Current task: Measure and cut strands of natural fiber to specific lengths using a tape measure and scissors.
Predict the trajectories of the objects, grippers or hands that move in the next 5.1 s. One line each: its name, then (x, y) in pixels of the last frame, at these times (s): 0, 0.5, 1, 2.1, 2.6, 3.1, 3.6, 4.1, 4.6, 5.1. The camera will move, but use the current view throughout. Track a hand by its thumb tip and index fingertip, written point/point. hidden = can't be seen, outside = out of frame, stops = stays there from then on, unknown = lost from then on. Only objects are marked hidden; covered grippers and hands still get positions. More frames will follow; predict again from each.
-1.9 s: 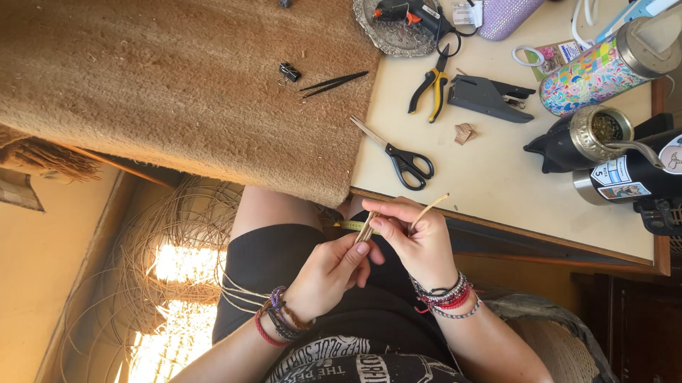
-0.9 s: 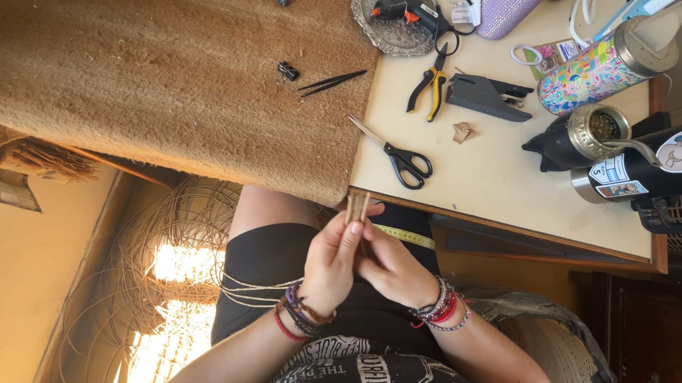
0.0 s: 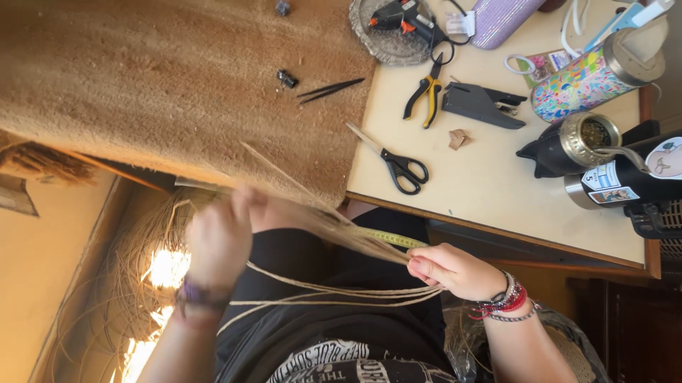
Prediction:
bundle of fiber strands: (346, 236) (381, 252) (362, 236) (389, 240) (383, 264) (362, 223) (386, 237) (291, 271) (350, 218) (266, 271)
left hand: (251, 192)/(232, 220) (338, 261)/(342, 257) (292, 247)/(279, 205) (326, 235)/(337, 225) (358, 271)/(359, 226) (247, 228)/(226, 229) (337, 220)/(337, 218) (403, 272)/(378, 256) (244, 224)/(227, 221) (361, 229)/(353, 225)
right hand: (409, 256)/(422, 280) (424, 262)/(417, 262) (451, 257)/(459, 266) (448, 249)/(458, 262) (415, 270)/(435, 276) (493, 254)/(507, 264) (444, 256)/(456, 263) (387, 264)/(398, 263) (464, 252)/(473, 259) (408, 182)/(398, 176)

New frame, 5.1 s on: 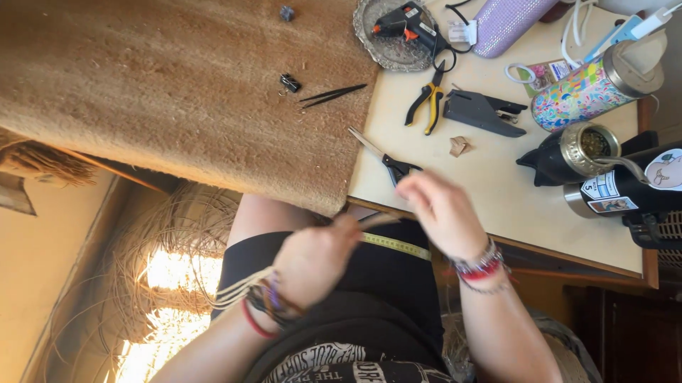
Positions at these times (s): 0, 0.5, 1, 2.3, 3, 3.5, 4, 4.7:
black-handled scissors: (390, 163) (407, 184) (370, 248) (398, 155) stops
yellow tape measure: (395, 245) (395, 245) (395, 245) (395, 245) (387, 251) (383, 253) (327, 262) (261, 266)
bundle of fiber strands: (261, 279) (295, 205) (334, 234) (291, 227) hidden hidden hidden hidden
single long fiber strand: hidden hidden hidden (331, 237) (323, 252) (359, 241) (321, 263) (228, 270)
left hand: (358, 238)/(350, 234) (288, 218)/(287, 228) (322, 248)/(313, 255) (280, 244)/(316, 243) (332, 259)/(330, 231) (371, 262)/(371, 239) (265, 261)/(256, 257) (245, 283)/(232, 271)
right hand: (407, 192)/(396, 187) (412, 211)/(416, 182) (373, 279)/(352, 261) (359, 252)/(358, 263) (345, 255)/(338, 263) (389, 258)/(381, 257) (387, 274)/(381, 278) (268, 272)/(269, 279)

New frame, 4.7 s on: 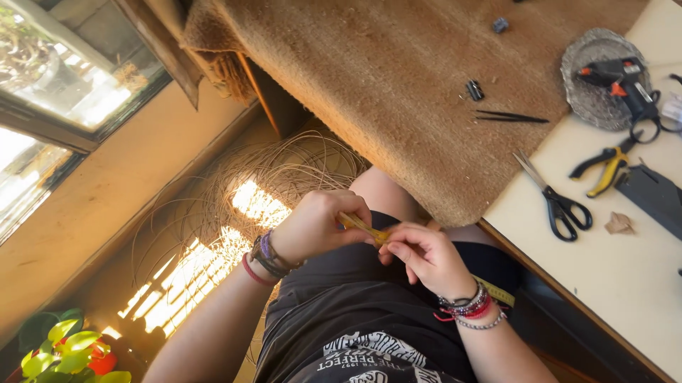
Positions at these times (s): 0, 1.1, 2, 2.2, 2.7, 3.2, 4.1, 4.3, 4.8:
yellow tape measure: (375, 235) (393, 240) (447, 283) (442, 292) (486, 326) (455, 314) (499, 334) (496, 334) (493, 333)
single long fiber strand: (360, 224) (392, 236) (443, 279) (437, 287) (476, 316) (449, 306) (487, 328) stops
left hand: (373, 243)/(366, 227) (318, 183)/(316, 179) (376, 234)/(365, 229) (349, 230)/(339, 226) (477, 311)/(467, 309) (374, 261)/(366, 263) (434, 299)/(428, 298) (426, 295)/(417, 293) (418, 289)/(409, 287)
right hand: (391, 244)/(387, 250) (472, 302)/(468, 305) (521, 341)/(512, 344) (531, 353)/(524, 359) (491, 331)/(481, 324) (533, 363)/(523, 361) (549, 370)/(540, 366) (548, 369)/(540, 365) (560, 379)/(553, 375)

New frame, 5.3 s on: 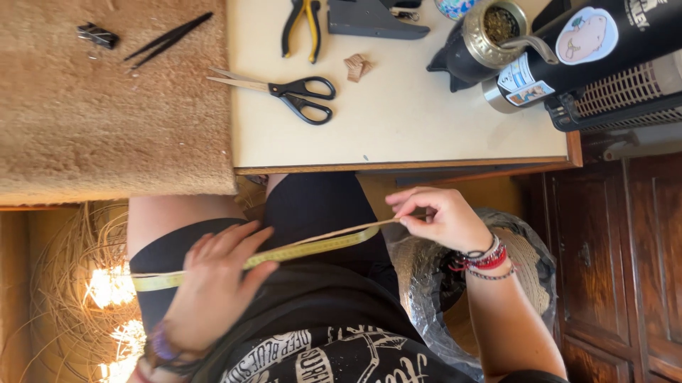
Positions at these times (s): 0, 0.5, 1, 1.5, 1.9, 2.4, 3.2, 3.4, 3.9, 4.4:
yellow tape measure: (304, 250) (184, 284) stops
single long fiber strand: (336, 233) (311, 234) (275, 288) (276, 308) (262, 234) (270, 236) (159, 272) (263, 229) (154, 299) (237, 242)
left hand: (272, 263)/(270, 231) (310, 242)/(312, 242) (260, 222)/(263, 214) (279, 254)/(285, 223) (231, 218)/(250, 219) (196, 215)/(134, 179) (304, 270)/(273, 201) (217, 253)/(211, 260) (292, 266)/(269, 202) (255, 281)/(207, 207)
right hand: (400, 220)/(397, 221) (320, 234)/(315, 233) (296, 211)/(288, 241) (291, 223)/(295, 258) (280, 244)/(263, 254) (350, 232)/(348, 244) (292, 248)/(297, 250) (321, 220)/(311, 229) (281, 244)/(292, 246) (269, 238)/(273, 246)

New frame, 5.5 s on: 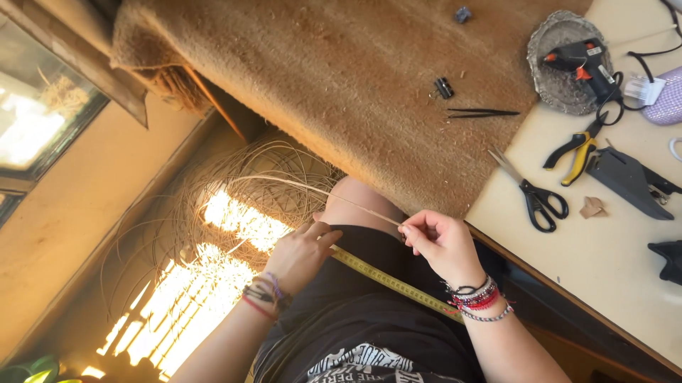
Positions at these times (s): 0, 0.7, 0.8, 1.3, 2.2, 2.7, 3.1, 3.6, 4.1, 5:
yellow tape measure: (392, 283) (474, 309) (496, 322) (514, 322) (528, 299) (500, 293) (500, 296) (481, 276) (511, 299) (503, 308)
single long fiber strand: (339, 199) (425, 231) (433, 238) (438, 236) (456, 231) (438, 235) (423, 241) (410, 225) (468, 292) (479, 294)
left hand: (334, 252)/(335, 238) (388, 263)/(381, 276) (431, 292)/(434, 302) (425, 278)/(421, 288) (412, 233)/(417, 223) (473, 288)/(471, 283) (477, 282)/(476, 286) (394, 211)/(393, 224) (467, 287)/(472, 264) (428, 263)/(425, 262)
right hand: (406, 229)/(403, 231) (529, 310)/(520, 313) (545, 326)/(536, 322) (530, 312)/(526, 316) (532, 300)/(527, 301) (501, 288)/(496, 288) (492, 291)/(492, 278) (528, 317)/(518, 317) (497, 314)/(493, 310) (529, 331)/(516, 324)

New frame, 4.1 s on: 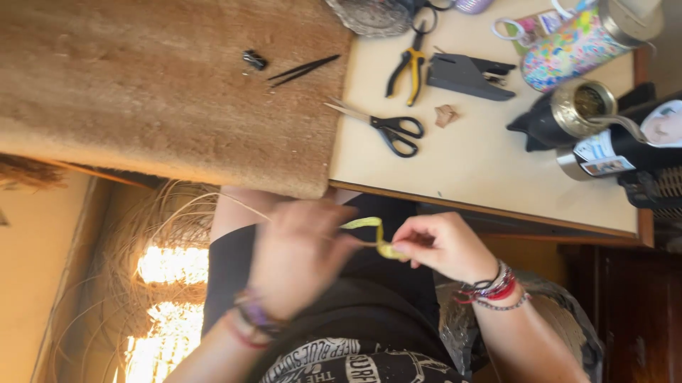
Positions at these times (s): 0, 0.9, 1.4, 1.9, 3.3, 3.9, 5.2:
black-handled scissors: (380, 124) (380, 124) (380, 124) (380, 124) (364, 261) (341, 267) (351, 150)
yellow tape measure: (380, 236) (378, 247) (371, 245) (360, 225) (366, 237) stops
single long fiber strand: (360, 244) (373, 241) (366, 236) (321, 240) (317, 214) (328, 248) (338, 216)
left hand: (353, 240)/(350, 217) (309, 235)/(308, 236) (313, 234)/(308, 223) (403, 244)/(399, 251) (299, 228)/(305, 238) (307, 265)/(314, 293) (339, 212)/(354, 213)
right hand: (396, 251)/(392, 249) (432, 252)/(421, 251) (427, 247)/(426, 251) (409, 249)/(412, 244) (376, 309)/(364, 280) (347, 304)/(345, 280) (362, 230)/(341, 237)

